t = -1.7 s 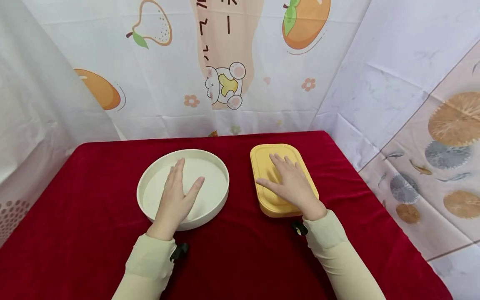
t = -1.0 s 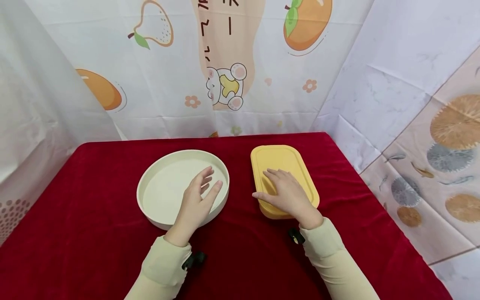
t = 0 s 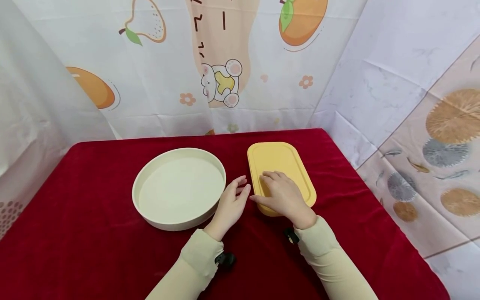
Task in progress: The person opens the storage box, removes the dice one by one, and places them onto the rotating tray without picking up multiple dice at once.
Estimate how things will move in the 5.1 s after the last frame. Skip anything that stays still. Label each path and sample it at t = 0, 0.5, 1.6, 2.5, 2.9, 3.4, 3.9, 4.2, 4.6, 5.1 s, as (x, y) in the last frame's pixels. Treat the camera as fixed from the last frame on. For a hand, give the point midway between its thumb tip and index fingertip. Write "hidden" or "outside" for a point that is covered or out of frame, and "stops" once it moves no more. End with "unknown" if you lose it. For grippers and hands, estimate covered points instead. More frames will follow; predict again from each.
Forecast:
yellow storage box lid: (281, 175) (281, 175) (281, 174) (286, 167) (291, 156) (311, 163) (326, 168) (329, 170) (330, 173) (328, 175)
left hand: (246, 181) (247, 186) (253, 193) stops
right hand: (255, 190) (256, 193) (257, 200) (265, 187) (285, 168) (324, 157) (352, 160) (362, 165) (364, 172) (358, 178)

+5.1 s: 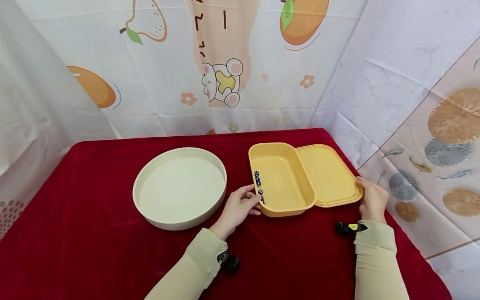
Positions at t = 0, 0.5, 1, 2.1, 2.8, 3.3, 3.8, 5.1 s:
left hand: (257, 192) (257, 192) (257, 192) (256, 192) (231, 168) (194, 162) (158, 167) (135, 181)
right hand: (359, 178) (353, 183) (350, 184) (360, 172) (335, 137) (308, 129) (272, 138) (253, 165)

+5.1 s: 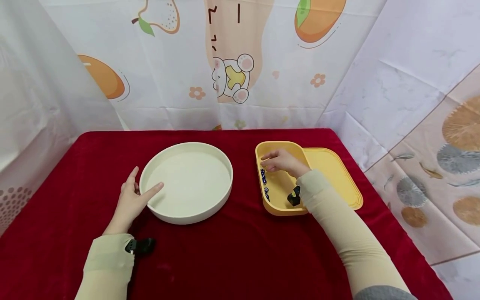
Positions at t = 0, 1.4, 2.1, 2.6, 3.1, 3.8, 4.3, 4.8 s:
blue die: (263, 171) (264, 173) (265, 159) (247, 144) (223, 150) (195, 171) (191, 182) (192, 186)
right hand: (260, 163) (260, 173) (261, 155) (245, 142) (219, 149) (191, 171) (186, 183) (187, 186)

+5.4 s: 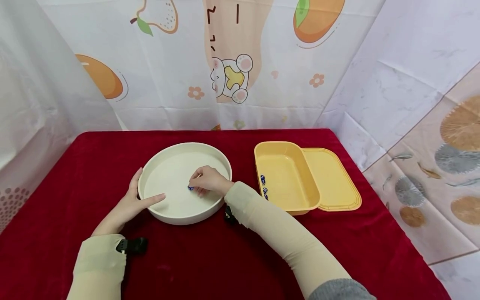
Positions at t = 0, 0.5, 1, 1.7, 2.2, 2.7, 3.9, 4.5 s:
blue die: (263, 178) (263, 178) (263, 178) (263, 178) (263, 178) (263, 178) (265, 178) (267, 161)
right hand: (186, 186) (189, 171) (202, 159) (242, 152) (262, 162) (262, 173) (261, 179) (265, 161)

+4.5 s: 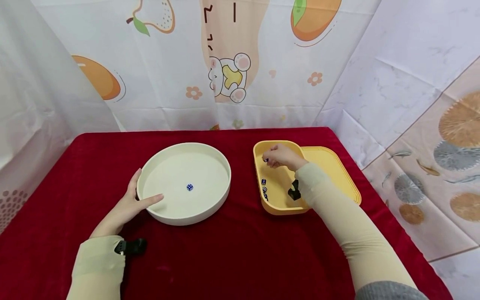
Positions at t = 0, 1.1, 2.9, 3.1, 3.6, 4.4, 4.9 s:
blue die: (266, 160) (237, 144) (199, 182) (200, 183) stops
right hand: (264, 160) (232, 141) (194, 180) (194, 182) (194, 183) (197, 170) (216, 151)

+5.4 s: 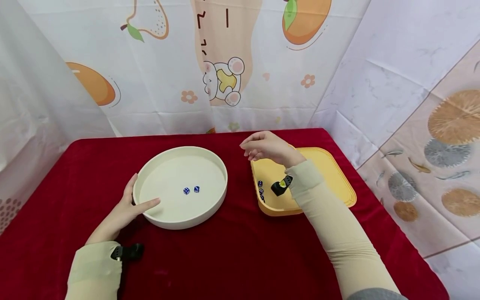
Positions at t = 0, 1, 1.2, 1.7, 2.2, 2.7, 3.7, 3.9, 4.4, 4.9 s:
blue die: (260, 183) (260, 183) (260, 183) (260, 183) (260, 184) (261, 184) (262, 183) (262, 181) (264, 166) (254, 157)
right hand: (239, 147) (259, 173) (260, 178) (258, 183) (258, 185) (258, 184) (258, 183) (260, 183) (260, 166) (251, 153)

